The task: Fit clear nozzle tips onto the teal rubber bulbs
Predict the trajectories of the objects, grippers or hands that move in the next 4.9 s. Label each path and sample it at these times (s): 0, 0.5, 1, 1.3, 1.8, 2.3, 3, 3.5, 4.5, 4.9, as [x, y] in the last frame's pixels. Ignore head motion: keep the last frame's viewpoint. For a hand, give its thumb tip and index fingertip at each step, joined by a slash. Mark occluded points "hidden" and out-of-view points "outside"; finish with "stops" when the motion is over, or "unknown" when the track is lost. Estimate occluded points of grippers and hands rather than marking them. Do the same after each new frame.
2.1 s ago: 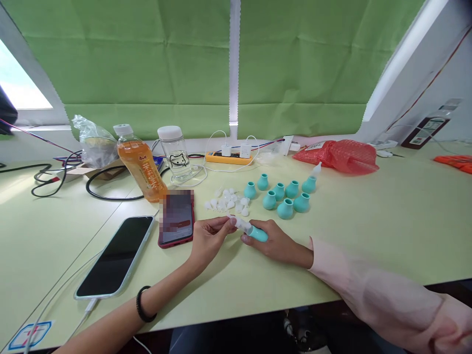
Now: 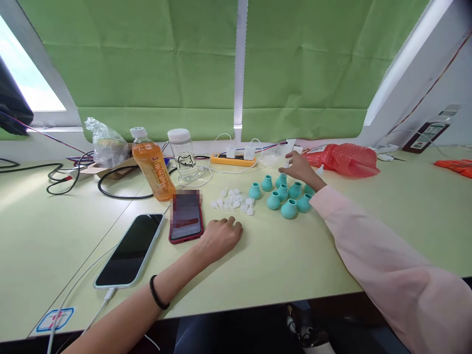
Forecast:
clear plastic nozzle connector: hidden hidden hidden hidden hidden [211, 238] [251, 230] [254, 232] [251, 239] [250, 233]
left hand: [239, 229]/[235, 232] [206, 209]/[214, 200] [208, 208]/[220, 205] [205, 206]/[218, 204] [201, 205]/[215, 202] [188, 197]/[203, 195] [238, 226]/[243, 212] [233, 224]/[242, 219] [232, 223]/[233, 221] [248, 230]/[249, 230]
right hand: [281, 170]/[286, 158] [230, 241]/[224, 226] [215, 246]/[218, 231] [209, 254]/[214, 225] [217, 243]/[221, 232] [205, 246]/[213, 235] [257, 234]/[252, 229] [260, 236]/[254, 234] [253, 246]/[250, 235] [252, 239]/[247, 235]

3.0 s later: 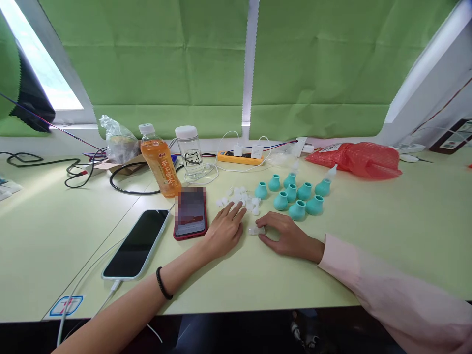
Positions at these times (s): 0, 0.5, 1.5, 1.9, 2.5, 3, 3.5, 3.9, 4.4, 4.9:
clear plastic nozzle connector: [256, 230] [259, 233] [255, 240] [254, 233] [253, 233] [254, 234] [254, 234] [254, 234] [251, 234] [251, 231]
left hand: [242, 225]/[248, 211] [238, 223]/[247, 218] [237, 222]/[238, 220] [253, 230]/[254, 230] [256, 234]/[257, 231] [254, 235]/[258, 234] [252, 237]/[256, 239] [250, 241]/[256, 242] [254, 237]/[256, 226] [250, 238]/[260, 228]
right hand: [262, 235]/[257, 229] [265, 236]/[259, 235] [258, 247]/[255, 235] [257, 240]/[252, 235] [256, 240]/[254, 238] [256, 240]/[252, 237] [256, 240]/[253, 237] [256, 240]/[253, 237] [257, 241]/[252, 230] [279, 205]/[280, 190]

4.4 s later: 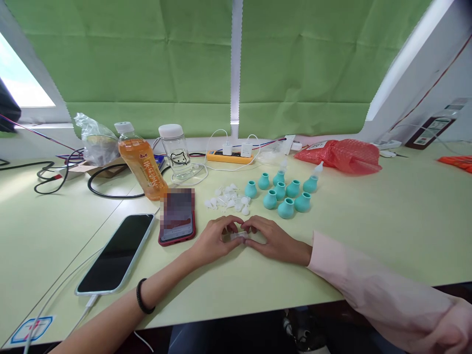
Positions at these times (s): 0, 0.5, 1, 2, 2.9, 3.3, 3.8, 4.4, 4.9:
teal rubber bulb: [270, 200] [270, 200] [254, 218] [260, 234] [262, 236] [262, 238] [262, 235] [266, 239] [268, 243]
clear plastic nozzle connector: [240, 235] [240, 233] [234, 220] [239, 224] [239, 230] [240, 233] [240, 235] [249, 247] [254, 253]
left hand: [243, 239]/[245, 226] [240, 239]/[250, 228] [238, 226]/[241, 212] [241, 230]/[235, 219] [246, 236]/[245, 231] [246, 241]/[247, 234] [247, 242]/[250, 232] [251, 254]/[258, 240] [250, 258]/[263, 245]
right hand: [247, 242]/[242, 231] [269, 204]/[269, 189] [260, 220]/[258, 201] [252, 237]/[250, 230] [254, 244]/[251, 240] [253, 243]/[249, 238] [254, 247]/[250, 240] [265, 261]/[254, 254] [267, 264]/[257, 256]

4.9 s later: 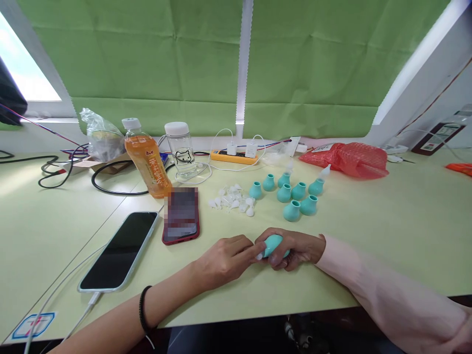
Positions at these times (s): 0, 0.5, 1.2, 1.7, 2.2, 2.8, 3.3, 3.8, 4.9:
teal rubber bulb: [274, 246] [243, 233] [235, 235] [235, 237] [236, 243] [239, 243] [279, 197] [274, 202] [274, 202]
clear plastic nozzle connector: [260, 255] [234, 218] [246, 225] [247, 229] [246, 237] [250, 237] [285, 187] hidden [279, 192]
translucent pointed nozzle tip: [251, 211] [251, 211] [263, 214] [256, 225] [255, 233] [257, 233] [289, 181] hidden [281, 185]
left hand: [256, 260]/[269, 247] [246, 227]/[242, 221] [251, 230]/[254, 229] [254, 235]/[252, 235] [252, 242]/[250, 239] [255, 244]/[257, 230] [242, 230]/[248, 220] [246, 241]/[246, 225] [236, 233]/[241, 222]
right hand: [273, 267]/[262, 258] [261, 219]/[252, 205] [267, 218]/[259, 210] [259, 230]/[258, 223] [259, 236]/[257, 228] [264, 238]/[262, 229] [291, 181]/[290, 178] [265, 209]/[256, 201] [248, 233]/[237, 216]

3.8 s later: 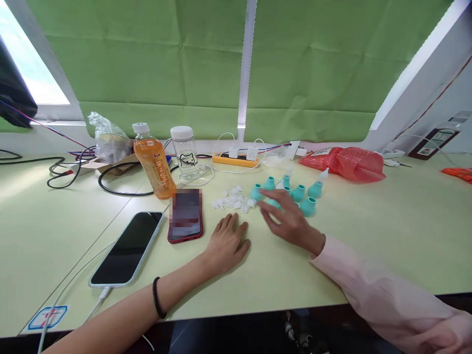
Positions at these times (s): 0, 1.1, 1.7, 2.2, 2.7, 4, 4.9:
clear plastic nozzle connector: hidden [246, 224] [245, 225] [240, 235] [240, 234] [233, 222] [231, 223]
left hand: [247, 241]/[248, 225] [238, 233]/[243, 222] [239, 231]/[242, 223] [244, 238]/[240, 237] [244, 234]/[238, 239] [239, 224]/[237, 215] [239, 220]/[237, 212]
right hand: [266, 210]/[257, 202] [250, 232]/[239, 216] [254, 227]/[245, 221] [242, 224]/[227, 219] [241, 221]/[232, 222] [243, 221]/[235, 218] [240, 226]/[233, 218]

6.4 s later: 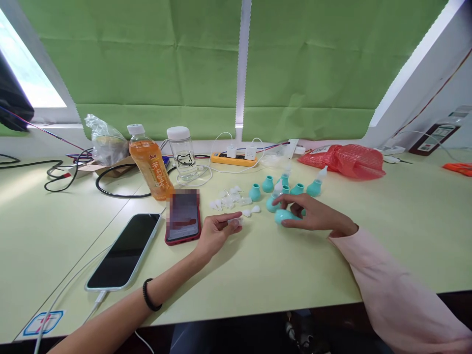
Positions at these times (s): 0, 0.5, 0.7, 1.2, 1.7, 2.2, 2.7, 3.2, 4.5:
teal rubber bulb: [286, 216] [254, 225] [259, 222] [260, 225] [266, 227] [266, 231] [266, 233] [266, 232] [233, 235]
clear plastic nozzle connector: [235, 221] [240, 226] [242, 228] [239, 218] [243, 227] [246, 232] [250, 239] [247, 232] [243, 228]
translucent pointed nozzle tip: [256, 209] [256, 209] [256, 209] [256, 209] [256, 209] [256, 209] [256, 209] [256, 209] [253, 221]
left hand: [242, 221]/[242, 214] [247, 229]/[250, 213] [246, 228]/[249, 217] [240, 220]/[237, 211] [247, 227]/[241, 226] [253, 236]/[247, 230] [251, 244]/[258, 242] [252, 238]/[252, 230] [249, 232]/[248, 233]
right hand: [284, 223]/[277, 211] [260, 230]/[255, 215] [264, 224]/[262, 212] [261, 235]/[261, 219] [261, 236]/[261, 222] [255, 236]/[257, 229] [258, 250]/[258, 240] [257, 250]/[250, 231] [255, 227]/[260, 217]

